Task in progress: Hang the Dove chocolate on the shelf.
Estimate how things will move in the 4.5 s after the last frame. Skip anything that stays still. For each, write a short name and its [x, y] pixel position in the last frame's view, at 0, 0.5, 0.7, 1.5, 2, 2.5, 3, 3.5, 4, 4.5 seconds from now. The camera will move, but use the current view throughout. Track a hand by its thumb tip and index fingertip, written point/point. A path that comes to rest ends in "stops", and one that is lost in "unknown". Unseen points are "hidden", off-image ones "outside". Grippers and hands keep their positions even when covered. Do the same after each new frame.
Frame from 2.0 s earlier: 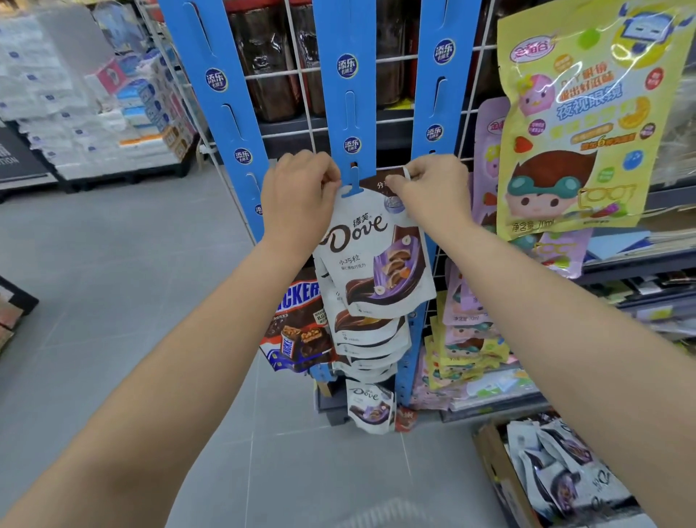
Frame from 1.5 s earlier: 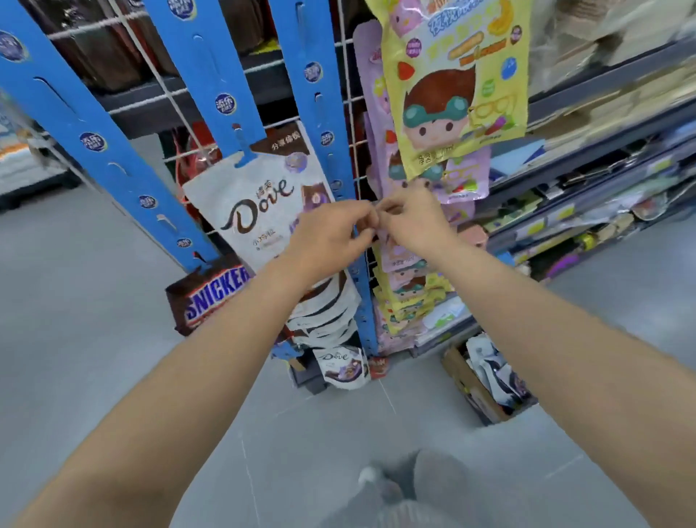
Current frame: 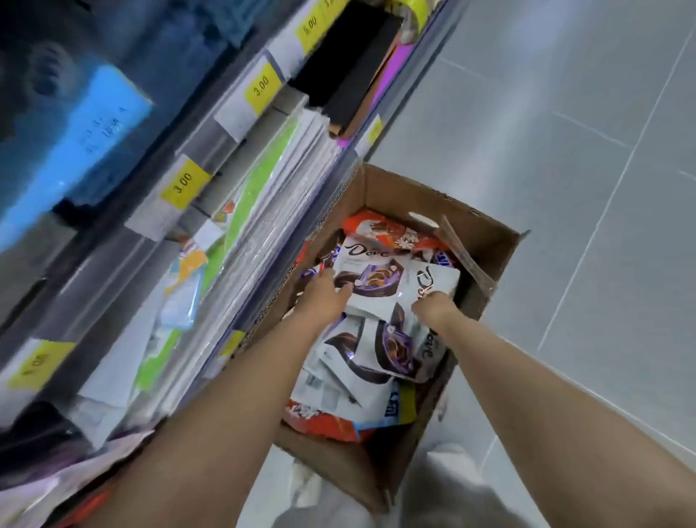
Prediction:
left hand: [351, 283]/[333, 271] [372, 299]/[325, 270] [378, 305]/[343, 286] unknown
right hand: [418, 308]/[413, 309] [416, 323]/[425, 316] [432, 325]/[434, 317] unknown

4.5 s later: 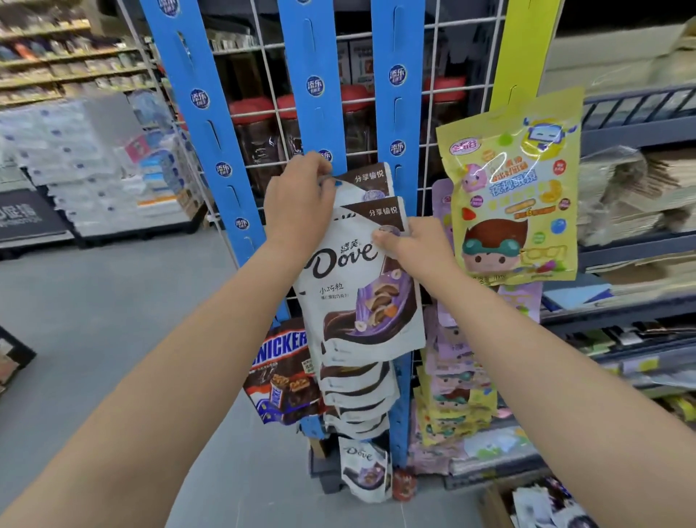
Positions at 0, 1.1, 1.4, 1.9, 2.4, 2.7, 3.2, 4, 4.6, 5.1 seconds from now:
white and purple Dove chocolate pouch: [355, 198] [348, 219] [344, 220] [321, 314] stops
white and purple Dove chocolate pouch: [360, 280] [365, 280] [365, 292] [373, 249] [348, 236] [345, 209] [350, 189] [353, 199] [319, 229] [319, 229]
left hand: [323, 174]/[326, 172] [323, 173]/[308, 173] [325, 179]/[314, 188] [340, 180]/[333, 174] [322, 156]/[327, 164] [312, 118]/[319, 122] [309, 102]/[313, 114] [309, 119]/[300, 111] [375, 196]/[372, 202] [546, 343]/[543, 354]
right hand: [373, 236]/[398, 248] [371, 238]/[375, 247] [368, 248]/[374, 256] [384, 197]/[393, 196] [360, 184]/[368, 213] [380, 181]/[380, 185] [391, 149]/[389, 155] [384, 161]/[387, 169] [418, 247]/[412, 243] [569, 394]/[564, 399]

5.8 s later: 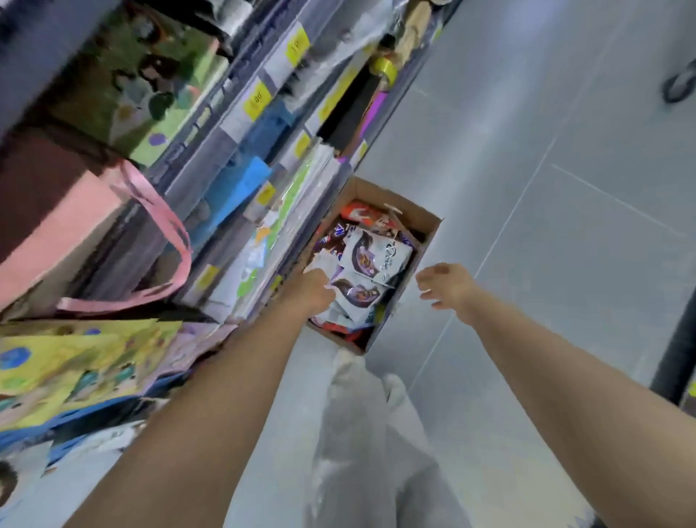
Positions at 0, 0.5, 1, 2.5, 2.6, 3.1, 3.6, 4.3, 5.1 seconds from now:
white and purple Dove chocolate pouch: [355, 294] [355, 294] [363, 294] [78, 290] hidden hidden hidden hidden hidden
white and purple Dove chocolate pouch: [376, 255] [376, 255] [373, 255] [387, 232] [298, 303] hidden hidden hidden hidden
left hand: [333, 290]/[322, 283] [338, 273]/[330, 265] [356, 289]/[345, 291] [61, 389]/[38, 321] outside unknown
right hand: [423, 278]/[418, 281] [379, 265]/[382, 264] [382, 267]/[386, 271] unknown

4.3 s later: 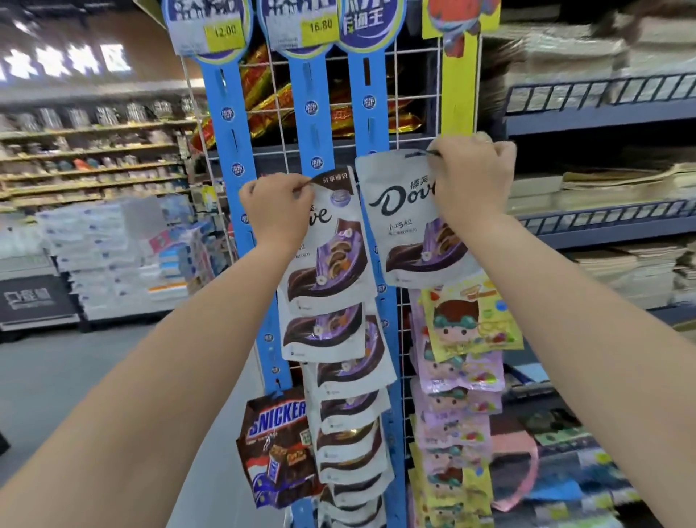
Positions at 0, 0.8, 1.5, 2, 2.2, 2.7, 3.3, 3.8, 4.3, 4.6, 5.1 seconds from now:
white and purple Dove chocolate pouch: [326, 242] [348, 238] [340, 226] [339, 217] [337, 217] [328, 241] [342, 309] [342, 309] [342, 309] [342, 309] hidden
white and purple Dove chocolate pouch: [419, 220] [373, 297] [371, 288] [366, 279] [359, 284] [369, 288] [355, 267] [342, 237] [341, 235] [330, 248] [330, 256]
left hand: [302, 178]/[308, 176] [321, 197]/[326, 194] [317, 182]/[313, 174] [315, 172]/[309, 181] [318, 169]/[311, 181] [311, 182]/[304, 196] [344, 193]/[347, 194] [321, 167]/[318, 170] [317, 173]/[307, 179] [318, 172]/[305, 178] [319, 211]/[314, 214]
right hand: [450, 156]/[437, 151] [376, 231]/[372, 230] [372, 226]/[372, 232] [366, 211]/[362, 215] [365, 213]/[357, 215] [368, 224]/[362, 230] [354, 197]/[355, 203] [360, 187]/[359, 178] [361, 188]/[365, 188] [350, 202]/[359, 186] [355, 231]/[378, 214]

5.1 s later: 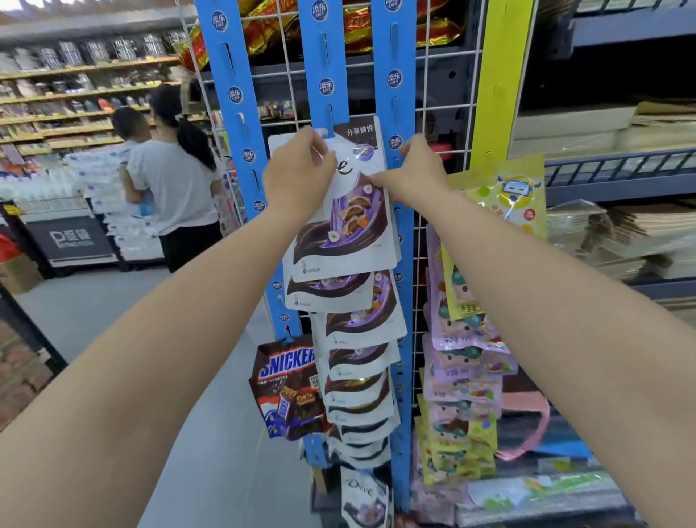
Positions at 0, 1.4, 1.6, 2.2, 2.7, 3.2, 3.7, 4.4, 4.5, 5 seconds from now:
white and purple Dove chocolate pouch: hidden outside outside outside outside outside outside outside outside [595, 415]
white and purple Dove chocolate pouch: hidden outside outside outside outside outside outside outside outside [662, 413]
left hand: [327, 147]/[323, 151] outside outside outside outside outside outside outside outside [572, 351]/[553, 362]
right hand: [368, 172]/[398, 153] outside outside outside outside outside outside outside outside [627, 359]/[665, 380]

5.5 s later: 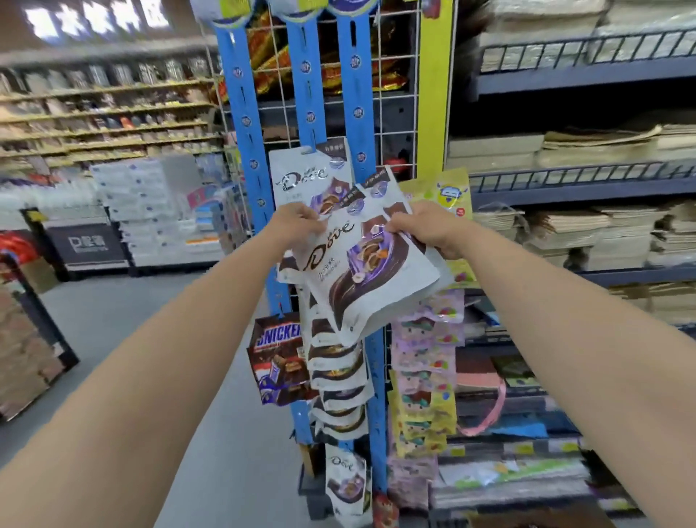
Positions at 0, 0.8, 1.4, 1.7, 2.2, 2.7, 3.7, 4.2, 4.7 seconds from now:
white and purple Dove chocolate pouch: [353, 261] [311, 173] [320, 169] [319, 174] [311, 183] [296, 192] [296, 192] [296, 192] hidden
white and purple Dove chocolate pouch: [408, 240] [377, 200] [399, 150] [419, 116] [390, 111] [348, 148] [315, 141] [319, 163] [304, 157]
left hand: [327, 221]/[320, 223] [310, 118]/[310, 126] [313, 127]/[303, 130] [314, 125]/[308, 139] [304, 143]/[301, 146] [276, 85]/[289, 103] [304, 70]/[308, 76] [301, 71]/[294, 86] [405, 186]/[401, 196]
right hand: [387, 228]/[388, 238] [347, 166]/[350, 178] [416, 126]/[415, 120] [443, 103]/[437, 93] [419, 95]/[417, 78] [361, 125]/[357, 114] [338, 124]/[338, 124] [338, 145]/[344, 146] [423, 202]/[425, 200]

